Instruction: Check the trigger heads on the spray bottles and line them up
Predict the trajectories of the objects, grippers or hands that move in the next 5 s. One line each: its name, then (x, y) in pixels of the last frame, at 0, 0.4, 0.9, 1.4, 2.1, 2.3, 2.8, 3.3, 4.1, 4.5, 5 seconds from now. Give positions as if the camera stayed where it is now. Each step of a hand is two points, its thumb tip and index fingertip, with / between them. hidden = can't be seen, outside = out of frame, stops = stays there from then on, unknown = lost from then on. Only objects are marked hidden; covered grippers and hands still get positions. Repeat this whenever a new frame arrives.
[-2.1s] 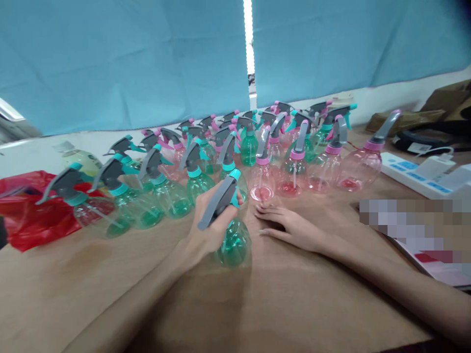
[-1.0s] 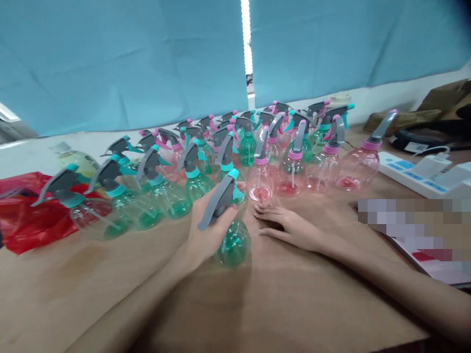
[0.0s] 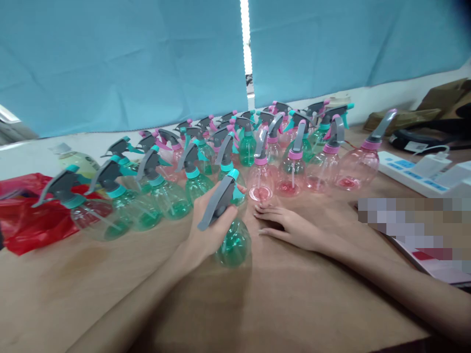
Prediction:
green spray bottle with grey trigger head: (230, 227) (230, 228) (230, 228) (230, 227) (230, 230) (230, 231) (204, 249) (39, 288) (57, 234) (48, 235) (48, 228)
green spray bottle with grey trigger head: (91, 210) (91, 210) (91, 210) (91, 210) (91, 210) (91, 210) (91, 210) (91, 210) (90, 226) (93, 225) (64, 280)
left hand: (235, 206)/(243, 196) (235, 206)/(240, 202) (234, 206)/(240, 200) (235, 205)/(243, 195) (239, 205)/(235, 194) (242, 217)/(231, 191) (213, 254)/(206, 229) (47, 278)/(41, 269) (60, 225)/(57, 227) (52, 237)/(27, 230) (33, 290)/(35, 258)
right hand: (261, 234)/(252, 215) (261, 235)/(251, 216) (261, 235)/(251, 216) (261, 234)/(251, 215) (260, 233)/(250, 217) (260, 233)/(250, 216) (255, 235)/(249, 224) (119, 254)/(123, 244) (70, 236)/(98, 203) (72, 238)/(100, 210) (53, 297)/(92, 253)

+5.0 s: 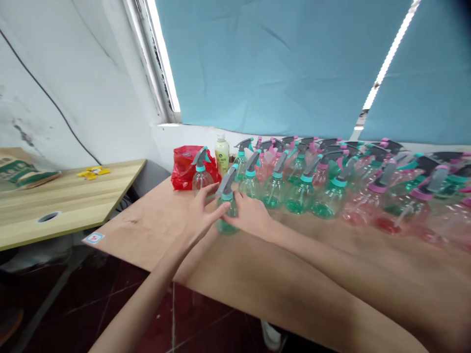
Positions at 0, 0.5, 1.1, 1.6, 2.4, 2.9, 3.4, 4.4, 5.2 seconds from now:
green spray bottle with grey trigger head: (227, 205) (291, 237) (321, 227) (328, 223) (330, 223) stops
left hand: (229, 202)/(220, 186) (319, 220)/(317, 204) (338, 212)/(348, 202) (339, 210)/(349, 207) (340, 210)/(350, 206) (341, 208)/(353, 196) (345, 209)/(354, 197) (346, 211)/(349, 210) (345, 205)/(348, 193)
right hand: (221, 212)/(231, 198) (277, 253)/(284, 224) (337, 257)/(325, 232) (336, 255)/(323, 231) (338, 255)/(323, 229) (341, 256)/(325, 229) unknown

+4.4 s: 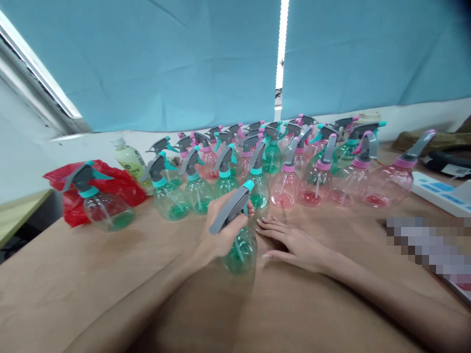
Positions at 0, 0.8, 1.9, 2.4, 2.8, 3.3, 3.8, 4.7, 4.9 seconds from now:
left hand: (247, 217)/(251, 214) (248, 209)/(252, 193) (246, 215)/(251, 209) (246, 215)/(249, 213) (248, 211)/(256, 194) (250, 211)/(257, 194) (247, 214)/(255, 204) (246, 216)/(252, 211) (248, 212)/(256, 199)

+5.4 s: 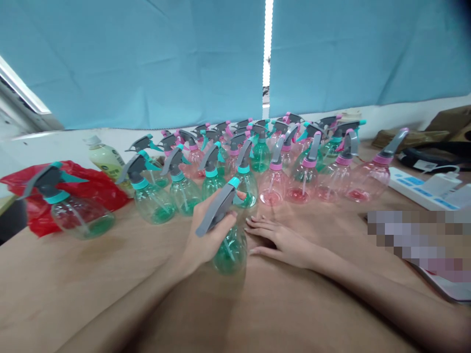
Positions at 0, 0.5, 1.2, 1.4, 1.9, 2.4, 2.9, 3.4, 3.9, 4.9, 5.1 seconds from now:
green spray bottle with grey trigger head: (227, 235) (227, 235) (225, 237) (225, 237) (226, 235) (227, 234) (230, 235) (229, 235) (190, 250) (114, 218) (114, 215)
left hand: (235, 213)/(243, 200) (235, 215)/(243, 200) (231, 217)/(236, 214) (231, 217)/(236, 215) (234, 212)/(241, 196) (235, 211)/(243, 197) (248, 216)/(246, 200) (242, 235)/(228, 199) (201, 273)/(190, 234) (119, 226)/(103, 212) (120, 221)/(105, 209)

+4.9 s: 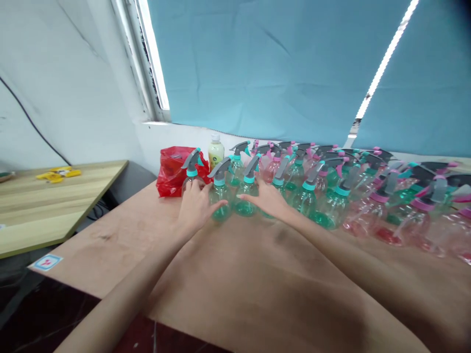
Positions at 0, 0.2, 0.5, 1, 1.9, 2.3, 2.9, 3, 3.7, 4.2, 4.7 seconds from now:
green spray bottle with grey trigger head: (219, 193) (219, 191) (219, 189) (219, 181) stops
green spray bottle with grey trigger head: (248, 190) (247, 190) (248, 190) (262, 221) (366, 252) (355, 241) (356, 240) (357, 240) (355, 240) stops
left hand: (226, 200)/(214, 186) (226, 197)/(214, 184) (226, 195)/(211, 178) (271, 223)/(256, 194) (387, 235)/(394, 225) (371, 225)/(380, 211) (370, 226)/(374, 222) (371, 227)/(376, 223) (368, 225)/(379, 217) (371, 226)/(384, 210) (370, 225)/(381, 210)
right hand: (239, 195)/(254, 174) (236, 193)/(255, 172) (237, 195)/(254, 176) (256, 230)/(262, 208) (370, 280)/(350, 236) (360, 265)/(343, 238) (363, 267)/(344, 237) (363, 268)/(344, 237) unknown

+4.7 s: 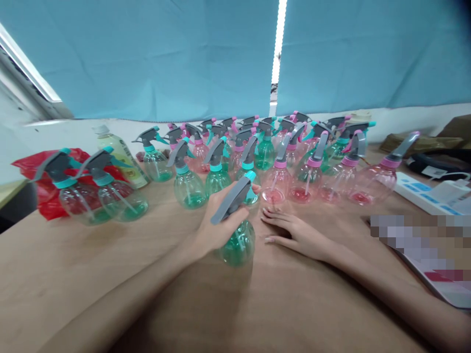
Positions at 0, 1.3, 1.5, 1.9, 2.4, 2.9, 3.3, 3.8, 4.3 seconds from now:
left hand: (247, 208)/(259, 190) (243, 210)/(251, 207) (243, 209)/(251, 204) (247, 207)/(257, 190) (249, 207)/(259, 189) (245, 208)/(256, 196) (246, 207)/(255, 202) (245, 207)/(254, 203) (247, 208)/(256, 192)
right hand: (268, 243)/(259, 216) (272, 234)/(261, 219) (272, 235)/(261, 218) (272, 239)/(261, 219) stops

